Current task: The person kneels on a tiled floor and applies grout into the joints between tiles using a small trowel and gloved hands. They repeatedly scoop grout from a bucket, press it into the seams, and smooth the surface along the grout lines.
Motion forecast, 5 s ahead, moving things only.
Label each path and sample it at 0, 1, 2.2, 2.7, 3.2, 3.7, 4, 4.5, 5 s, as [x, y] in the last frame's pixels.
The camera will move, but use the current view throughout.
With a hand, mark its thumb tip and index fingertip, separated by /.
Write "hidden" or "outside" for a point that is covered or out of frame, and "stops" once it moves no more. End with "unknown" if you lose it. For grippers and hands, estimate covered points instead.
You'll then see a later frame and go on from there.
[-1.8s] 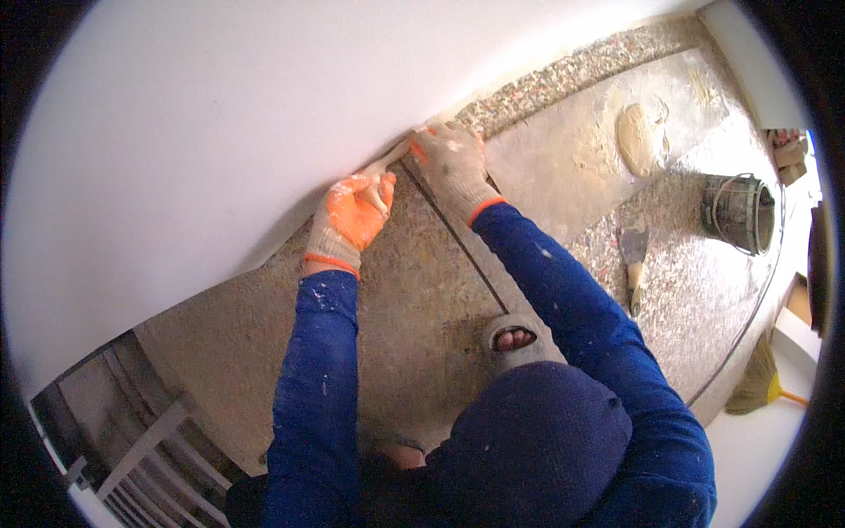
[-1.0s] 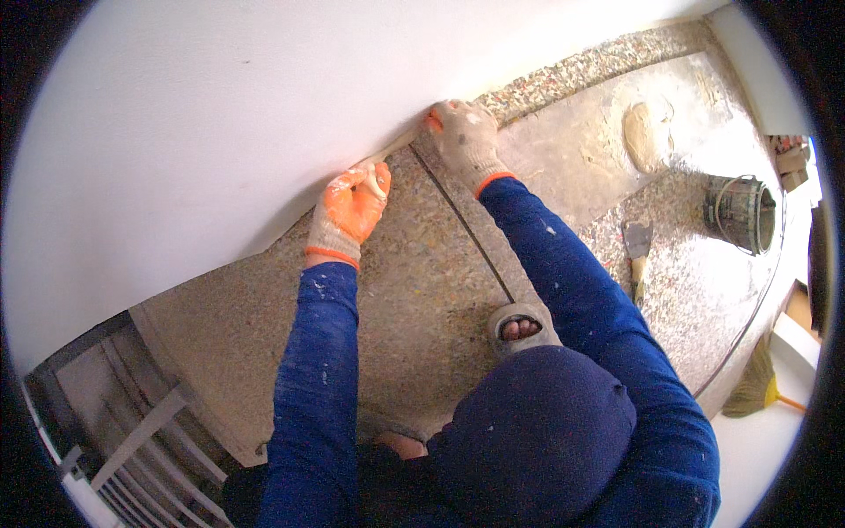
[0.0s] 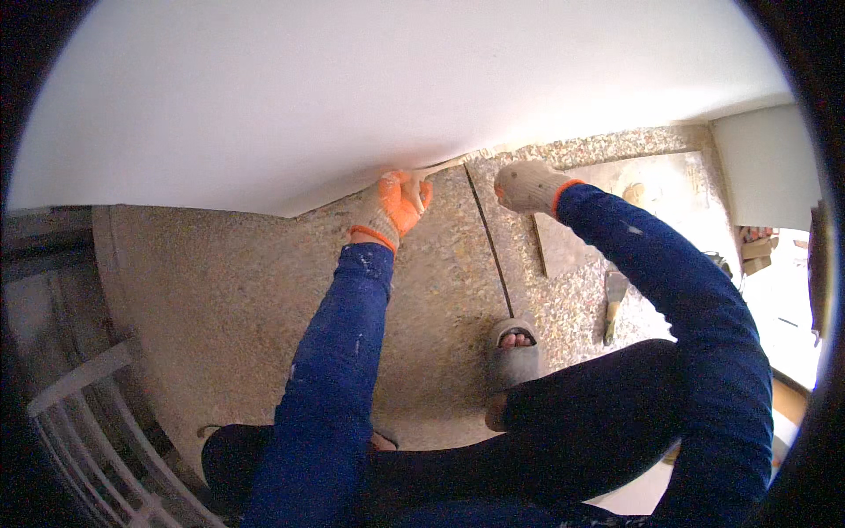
beige rope of putty: [420, 176] [417, 174] [409, 173] [407, 171] [390, 176] [397, 173] [392, 174] [389, 182] [379, 181]
left hand: [400, 174]/[404, 168] [390, 172]/[404, 172] [384, 174]/[394, 167] [382, 179]/[389, 168] [398, 180]/[393, 184] [373, 173]/[385, 169] [372, 179]/[381, 172] [364, 184]/[377, 178] [359, 186]/[371, 180]
right hand: [504, 193]/[512, 193] [465, 153]/[476, 152] [442, 177]/[456, 161] [439, 173]/[453, 159] [415, 172]/[433, 164] [418, 168]/[426, 170] [403, 182]/[419, 169] [430, 177]/[459, 161] [443, 163]/[463, 158]

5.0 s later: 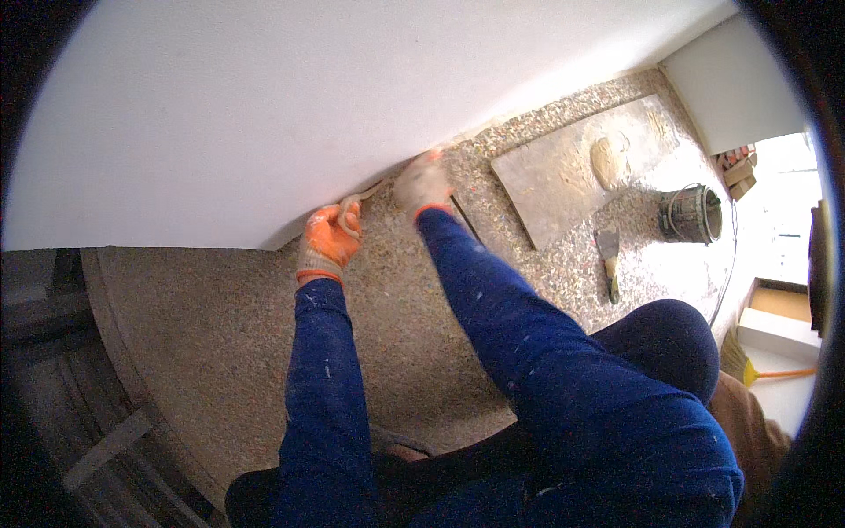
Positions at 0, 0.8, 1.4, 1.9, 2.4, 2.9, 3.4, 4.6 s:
beige rope of putty: [354, 199] [358, 195] [379, 187] [376, 192] [361, 203] [359, 206] [350, 205] [337, 213]
left hand: [335, 208]/[346, 200] [337, 203]/[349, 193] [361, 189]/[372, 184] [356, 187]/[362, 185] [341, 209]/[345, 202] [347, 212]/[352, 209] [334, 209]/[342, 208] [321, 221]/[331, 216]
right hand: [410, 168]/[428, 159] [418, 162]/[436, 153] [403, 168]/[405, 168] [381, 191]/[390, 177] [379, 204]/[390, 183] [381, 198]/[391, 179] [365, 215]/[374, 188] [361, 210]/[369, 195]

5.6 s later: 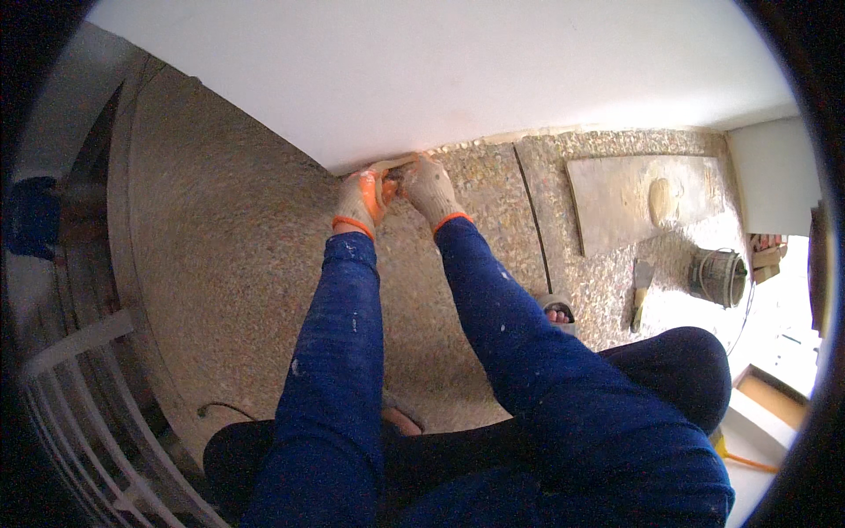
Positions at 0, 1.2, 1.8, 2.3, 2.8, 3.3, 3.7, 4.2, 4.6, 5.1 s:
beige rope of putty: [388, 165] [365, 172] [355, 177] [349, 178] [341, 183] [337, 180] [330, 181] [325, 181] stops
left hand: [372, 169]/[384, 165] [366, 188]/[363, 185] [345, 182]/[351, 180] [331, 185]/[344, 180] [323, 189]/[335, 185] [316, 187]/[327, 181] [326, 192]/[326, 190] [310, 186]/[319, 179] [304, 187]/[311, 179] [302, 180]/[307, 172]
right hand: [402, 170]/[415, 157] [376, 187]/[395, 172] [370, 185]/[391, 165] [360, 186]/[379, 172] [359, 190]/[381, 167] [353, 193]/[378, 172] [347, 190]/[369, 173] [348, 189]/[365, 168] [349, 204]/[361, 184] [340, 198]/[355, 179]

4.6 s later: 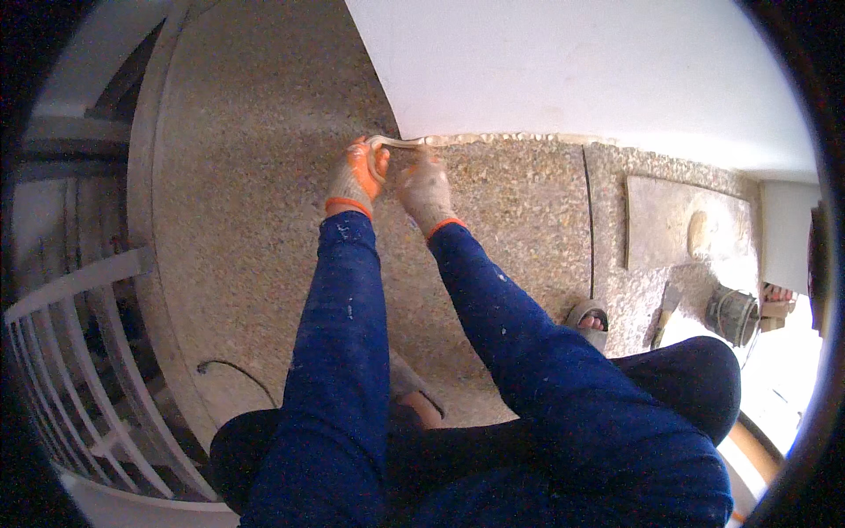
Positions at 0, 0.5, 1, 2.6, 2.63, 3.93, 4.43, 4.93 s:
beige rope of putty: [384, 141] [378, 140] [371, 143] [356, 121] [351, 117] [259, 85] [256, 87] [240, 93]
left hand: [358, 146]/[366, 139] [358, 139]/[363, 131] [360, 145]/[359, 137] [342, 109]/[349, 115] [342, 105]/[347, 111] [242, 73]/[264, 62] [239, 76]/[262, 63] [222, 81]/[245, 66]
right hand: [408, 171]/[422, 154] [398, 164]/[415, 148] [383, 162]/[407, 149] [378, 184]/[381, 159] [380, 191]/[383, 169] [479, 156]/[514, 143] [494, 158]/[528, 143] [502, 144]/[538, 138]

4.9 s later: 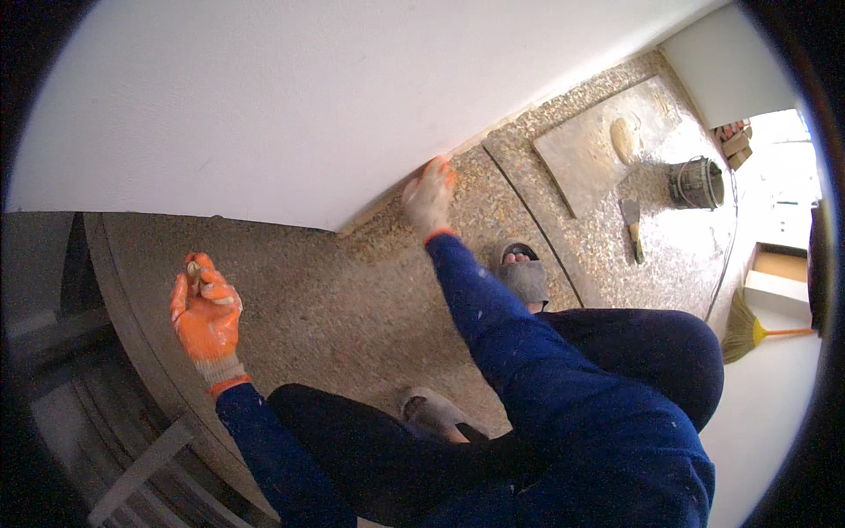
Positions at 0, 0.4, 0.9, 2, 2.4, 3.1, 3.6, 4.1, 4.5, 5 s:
beige rope of putty: [198, 280] [192, 293] [189, 299] [196, 296] [196, 292] [190, 315] stops
left hand: [178, 278]/[188, 257] [173, 290]/[181, 269] [170, 300]/[181, 276] [175, 290]/[187, 267] [176, 288]/[186, 266] [167, 310]/[176, 285] [168, 313]/[175, 292] stops
right hand: [416, 180]/[442, 155] [424, 182]/[449, 152] [390, 204]/[413, 175] [370, 227]/[390, 196] [372, 224]/[391, 194] [340, 256]/[356, 227] [330, 246]/[351, 219] [335, 253]/[346, 231] [353, 221]/[362, 216] [355, 229]/[359, 222]

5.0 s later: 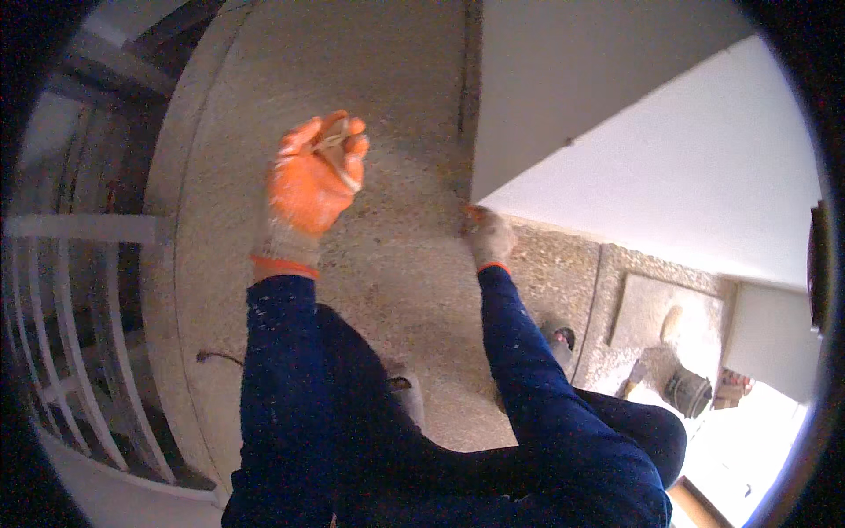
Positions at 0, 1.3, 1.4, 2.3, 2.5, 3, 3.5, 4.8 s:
beige rope of putty: [334, 147] [331, 146] [334, 145] [340, 145] [333, 143] [354, 162] hidden [638, 310]
left hand: [312, 124]/[338, 117] [313, 124]/[344, 115] [310, 123]/[342, 114] [322, 120]/[354, 113] [312, 121]/[345, 114] [338, 135]/[362, 141] [594, 333]/[584, 293] [640, 301]/[639, 296]
right hand: [470, 215]/[475, 212] [412, 218]/[449, 205] [431, 222]/[469, 215] [438, 221]/[475, 216] [457, 214]/[493, 215] [448, 215]/[484, 211] [580, 296]/[557, 270] [649, 318]/[647, 302]

